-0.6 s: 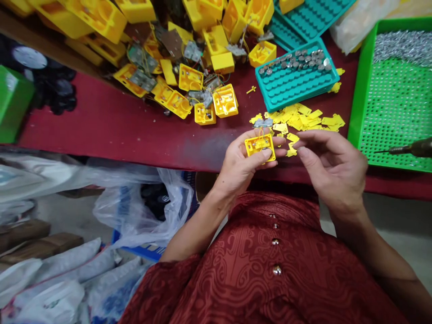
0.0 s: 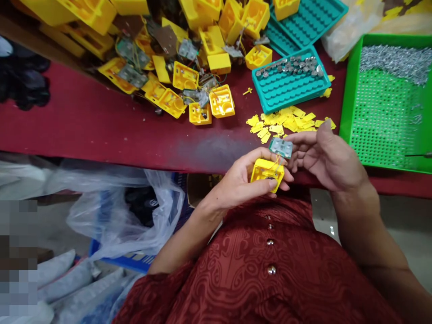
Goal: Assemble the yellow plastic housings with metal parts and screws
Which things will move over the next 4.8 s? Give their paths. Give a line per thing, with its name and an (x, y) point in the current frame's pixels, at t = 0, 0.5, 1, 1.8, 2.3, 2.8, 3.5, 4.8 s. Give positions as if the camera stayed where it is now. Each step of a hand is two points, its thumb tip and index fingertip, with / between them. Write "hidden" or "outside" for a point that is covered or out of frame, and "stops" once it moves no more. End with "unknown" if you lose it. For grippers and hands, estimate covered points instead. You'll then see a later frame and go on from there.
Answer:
yellow plastic housing: (267, 175) (243, 160) (241, 166) (257, 163) (261, 163) (265, 161) (268, 158) (273, 157)
small grey circuit board: (281, 148) (241, 163) (244, 186) (259, 169) (268, 166) (273, 164) stops
left hand: (291, 182)/(278, 166) (251, 167)/(249, 147) (251, 169)/(253, 150) (265, 176)/(259, 149) (272, 173)/(264, 146) (273, 173)/(268, 143) (278, 174)/(275, 140) (285, 175)/(281, 141)
right hand: (303, 128)/(282, 144) (251, 161)/(251, 163) (253, 187)/(248, 197) (268, 167)/(268, 171) (273, 165)/(276, 166) (276, 164)/(281, 165) (282, 161)/(282, 166) (285, 159)/(281, 166)

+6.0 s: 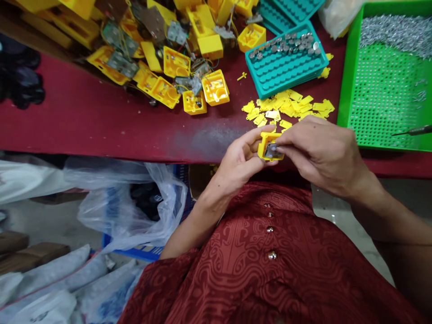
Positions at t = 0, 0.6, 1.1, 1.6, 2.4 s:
yellow plastic housing: (271, 147) (267, 149) (266, 147) (292, 143) (304, 136)
small grey circuit board: (273, 151) (267, 149) (266, 148) (292, 143) (304, 137)
left hand: (276, 163)/(278, 130) (272, 148)/(270, 130) (273, 145)/(270, 129) (308, 142)/(295, 127) (322, 134)/(304, 124)
right hand: (279, 146)/(276, 151) (279, 141)/(273, 145) (278, 149)/(275, 147) outside unknown

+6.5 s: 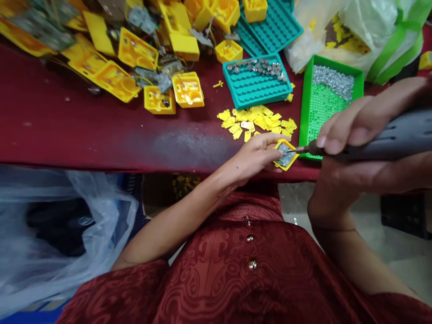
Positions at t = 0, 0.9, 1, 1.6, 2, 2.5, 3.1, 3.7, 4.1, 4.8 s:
yellow plastic housing: (285, 155) (222, 141) (221, 138) (204, 124) (202, 125) (206, 127) (221, 129) (226, 129) stops
left hand: (286, 156)/(295, 150) (231, 123)/(233, 118) (227, 115)/(227, 116) (199, 108)/(214, 107) (210, 122)/(212, 112) (215, 130)/(215, 114) (227, 138)/(226, 115) (232, 135)/(231, 117) (229, 135)/(227, 115) (227, 135)/(226, 119)

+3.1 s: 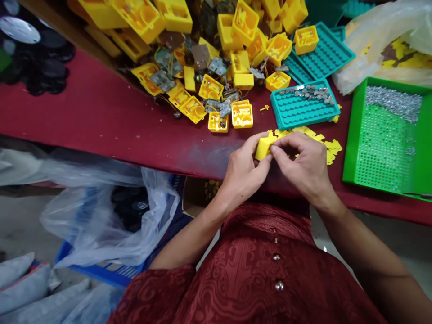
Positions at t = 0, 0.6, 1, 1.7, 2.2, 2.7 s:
yellow plastic housing: (265, 148) (269, 148) (268, 147) (268, 150) (251, 148) (251, 147)
left hand: (269, 156)/(270, 136) (276, 154)/(274, 138) (273, 154)/(271, 136) (271, 154)/(270, 139) (255, 143)/(252, 137) (250, 144)/(251, 133)
right hand: (274, 147)/(270, 150) (286, 148)/(284, 144) (282, 149)/(280, 146) (283, 138)/(291, 133) (287, 88)/(288, 89) (279, 108)/(282, 110)

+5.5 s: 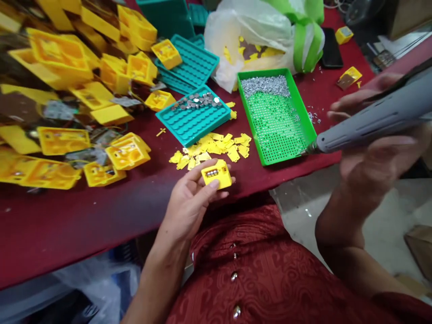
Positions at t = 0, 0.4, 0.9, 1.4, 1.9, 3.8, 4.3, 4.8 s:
yellow plastic housing: (217, 175) (227, 167) (226, 166) (225, 167) (225, 167) (173, 190) (169, 193) (184, 186)
grey electric screwdriver: (378, 117) (396, 76) (376, 78) (376, 80) (376, 82) (253, 168) stops
flat yellow battery cover: hidden hidden hidden hidden hidden (204, 184) (204, 168) (185, 185)
left hand: (228, 177)/(217, 164) (241, 170)/(228, 157) (238, 168)/(226, 154) (236, 167)/(225, 154) (237, 167)/(225, 155) (175, 191)/(171, 174) (173, 194)/(168, 175) (193, 189)/(181, 169)
right hand: (394, 130)/(368, 93) (419, 63)/(361, 73) (389, 68)/(355, 74) (412, 62)/(354, 77) (415, 71)/(355, 78) (227, 180)/(224, 183) (212, 168)/(212, 172) (188, 181)/(191, 182)

